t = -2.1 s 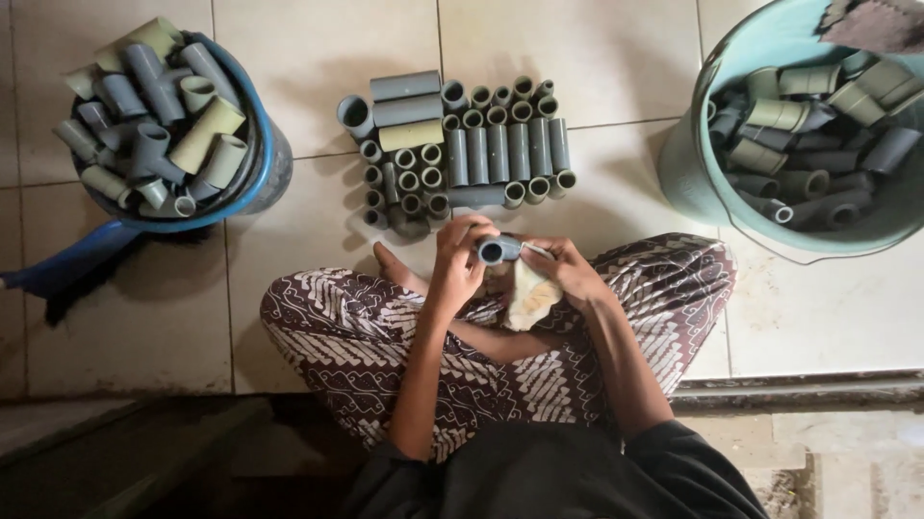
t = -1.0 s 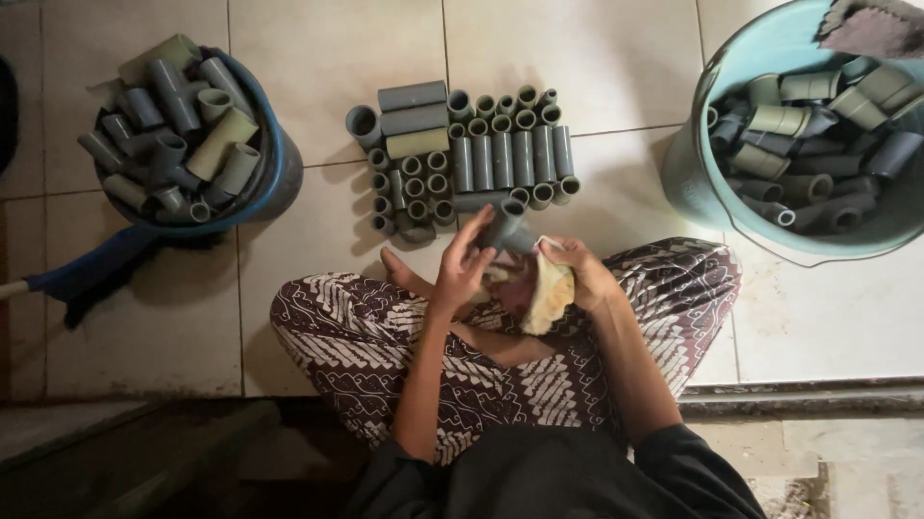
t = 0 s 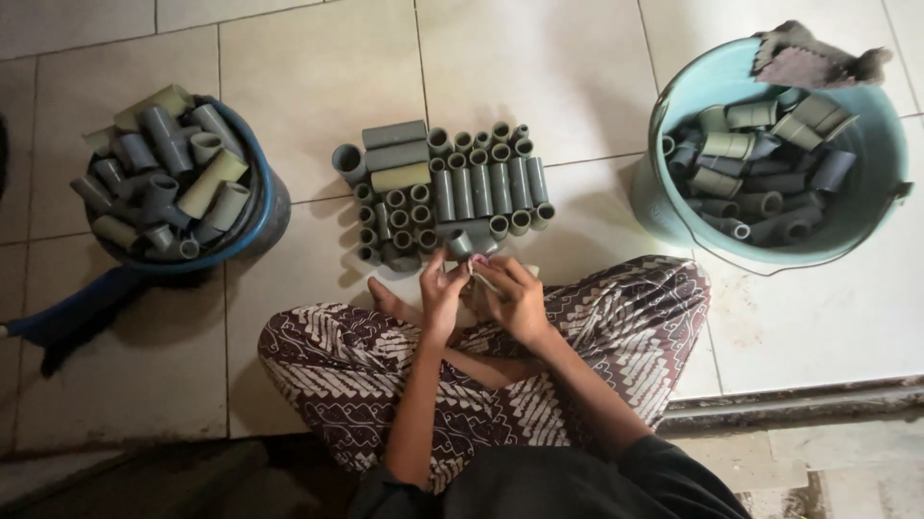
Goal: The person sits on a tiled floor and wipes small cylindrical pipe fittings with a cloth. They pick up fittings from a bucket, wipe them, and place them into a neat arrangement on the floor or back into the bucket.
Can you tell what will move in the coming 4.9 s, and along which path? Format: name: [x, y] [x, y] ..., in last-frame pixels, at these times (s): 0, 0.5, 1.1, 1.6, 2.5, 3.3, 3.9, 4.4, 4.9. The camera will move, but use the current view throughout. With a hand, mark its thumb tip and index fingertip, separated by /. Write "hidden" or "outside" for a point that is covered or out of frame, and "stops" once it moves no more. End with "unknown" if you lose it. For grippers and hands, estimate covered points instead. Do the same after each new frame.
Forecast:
gray PVC tee fitting: [468, 245] [460, 250] [458, 250] [457, 248] [470, 251] [443, 265] [476, 265] [494, 251] [479, 243]
stained yellow and pink cloth: [484, 291] [484, 298] [481, 298] [481, 295] [496, 284] [487, 305] [495, 303] [512, 298] [600, 378]
left hand: [470, 265]/[460, 245] [461, 261]/[441, 237] [443, 255]/[446, 244] [455, 249]/[441, 235] [469, 261]/[465, 242] [419, 243]/[438, 251] [450, 246]/[452, 238] [521, 249]/[497, 232] [494, 246]/[472, 214]
right hand: [480, 279]/[471, 268] [480, 276]/[476, 267] [477, 270]/[473, 260] [473, 274]/[467, 256] [489, 255]/[483, 240] [473, 288]/[469, 278] [466, 292]/[478, 263] [491, 286]/[508, 251] [622, 367]/[613, 343]

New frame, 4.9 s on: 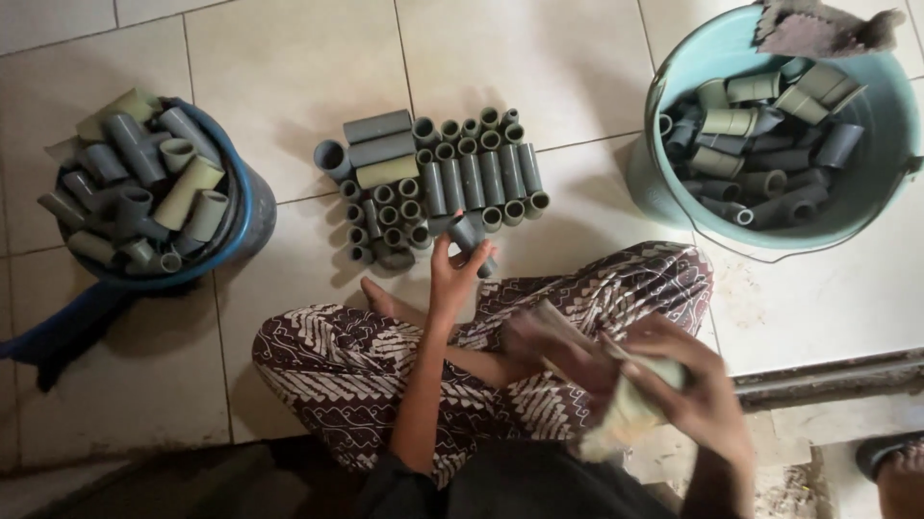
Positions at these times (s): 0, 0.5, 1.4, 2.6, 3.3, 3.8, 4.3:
gray PVC tee fitting: [471, 242] [478, 246] [549, 155] [550, 161] stops
stained yellow and pink cloth: [599, 382] [597, 355] stops
left hand: [486, 246]/[462, 212] [496, 245]/[470, 218] [550, 153]/[537, 136] [546, 148]/[537, 141] [505, 188]/[510, 173] [519, 296]/[523, 285] [535, 322]/[533, 307]
right hand: [621, 374]/[611, 350] [538, 192]/[542, 180] [549, 158]/[561, 157] [548, 158]/[560, 157] [541, 166]/[554, 160] [538, 165]/[551, 160] [603, 355]/[611, 312]

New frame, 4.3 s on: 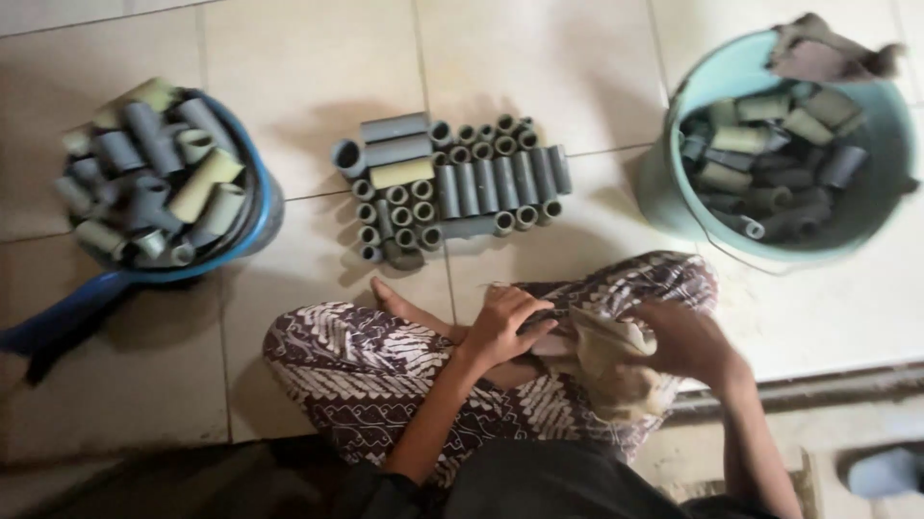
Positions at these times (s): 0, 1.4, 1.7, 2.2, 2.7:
stained yellow and pink cloth: [612, 360] [641, 274] [646, 308] [704, 342] [641, 338]
left hand: [553, 323]/[551, 309] [616, 246]/[582, 202] [601, 280]/[586, 255] [686, 359]/[713, 350] [602, 324]/[616, 324]
right hand: [617, 358]/[625, 316] [692, 329]/[706, 315] [693, 304]/[710, 303] [675, 375]/[718, 315] [651, 378]/[649, 357]

